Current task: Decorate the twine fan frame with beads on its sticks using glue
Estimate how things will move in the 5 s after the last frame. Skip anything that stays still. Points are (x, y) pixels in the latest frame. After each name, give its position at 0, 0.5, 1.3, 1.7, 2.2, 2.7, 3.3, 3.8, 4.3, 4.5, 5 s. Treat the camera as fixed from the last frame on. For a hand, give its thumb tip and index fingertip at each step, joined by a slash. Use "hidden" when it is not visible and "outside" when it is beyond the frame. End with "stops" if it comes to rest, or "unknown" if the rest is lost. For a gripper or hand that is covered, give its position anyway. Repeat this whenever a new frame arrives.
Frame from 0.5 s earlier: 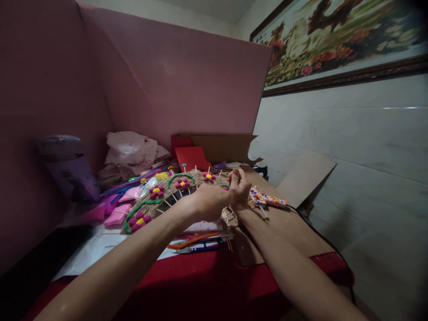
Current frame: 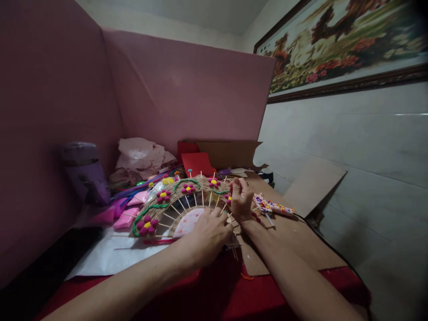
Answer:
orange pipe cleaner: (193, 248) (193, 248) (193, 248) (193, 248) (193, 248) (193, 248) (196, 248) (214, 191) (220, 187) (219, 187) (212, 194)
left hand: (224, 238)/(228, 233) (217, 219)/(222, 222) (199, 232)/(199, 227) (198, 224)/(201, 223) (197, 216)/(203, 218) (197, 215)/(204, 218) (199, 216)/(203, 220) (212, 203)/(206, 209) (218, 204)/(209, 211) (215, 205)/(210, 212) (202, 194)/(202, 198)
right hand: (235, 180)/(230, 188) (231, 183)/(228, 191) (223, 191)/(221, 199) (187, 247)/(203, 245) (191, 242)/(190, 236) (202, 241)/(198, 245) (204, 248)/(200, 247) (215, 186)/(217, 189) (219, 184)/(221, 186) (219, 184)/(221, 187) (210, 196)/(208, 197)

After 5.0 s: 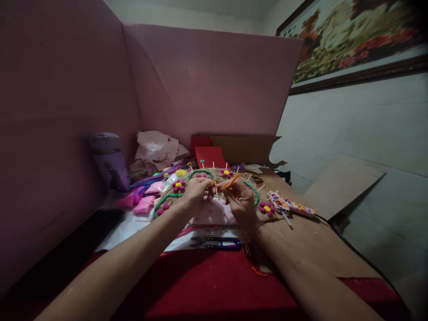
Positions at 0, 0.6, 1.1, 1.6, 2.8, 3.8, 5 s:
orange pipe cleaner: (227, 184) (219, 182) (218, 184) stops

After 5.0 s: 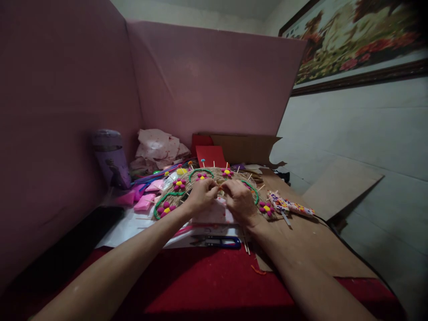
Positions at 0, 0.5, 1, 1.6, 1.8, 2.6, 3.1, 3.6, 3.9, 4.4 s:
orange pipe cleaner: (219, 185) (220, 187) hidden hidden hidden hidden hidden (228, 182) (229, 179) (221, 186)
left hand: (217, 189)/(219, 194) (217, 188)/(220, 190) (244, 202)/(240, 205) (225, 186)/(226, 192) (245, 204)/(242, 204) (239, 200)/(236, 202) (237, 204)/(237, 209) (223, 189)/(222, 196) (214, 184)/(217, 183) (217, 189)/(220, 192)
right hand: (225, 189)/(221, 191) (225, 191)/(223, 192) (231, 188)/(232, 189) (236, 185)/(236, 185) (233, 188)/(233, 189) (235, 184)/(235, 186) (234, 186)/(231, 188) (232, 183)/(232, 183) (232, 182)/(232, 182) (225, 193)/(223, 191)

